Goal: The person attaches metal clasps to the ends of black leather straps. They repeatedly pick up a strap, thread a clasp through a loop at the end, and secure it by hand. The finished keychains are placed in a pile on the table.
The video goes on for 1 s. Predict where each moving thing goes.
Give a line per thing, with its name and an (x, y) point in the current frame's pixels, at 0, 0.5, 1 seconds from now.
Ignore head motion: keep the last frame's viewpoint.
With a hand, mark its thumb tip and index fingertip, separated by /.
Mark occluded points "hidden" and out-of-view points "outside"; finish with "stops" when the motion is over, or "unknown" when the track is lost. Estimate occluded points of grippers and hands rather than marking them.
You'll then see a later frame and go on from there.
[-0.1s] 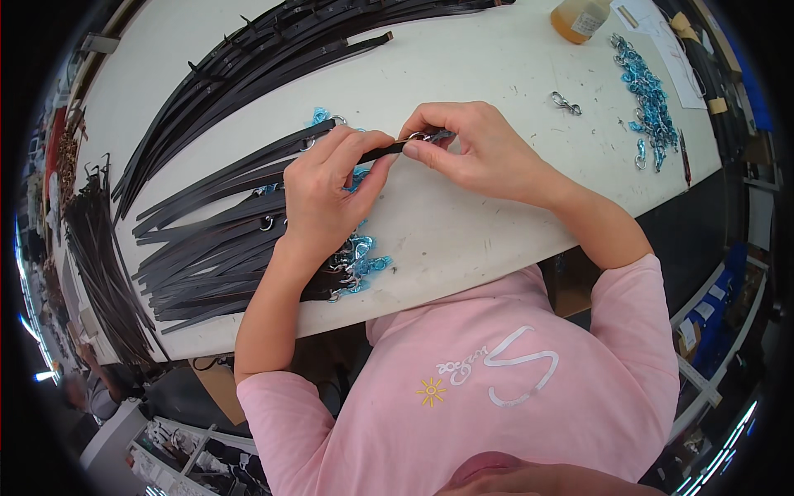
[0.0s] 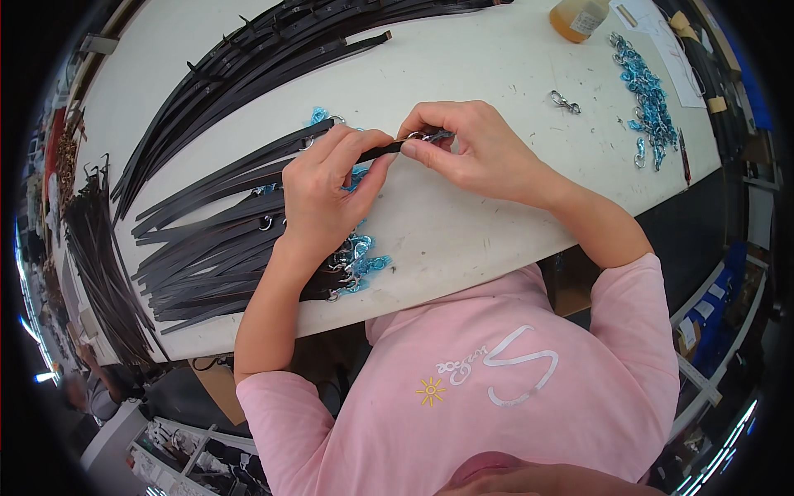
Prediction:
left hand: (378, 159)/(383, 141) (377, 152)/(382, 155) (377, 149)/(386, 157)

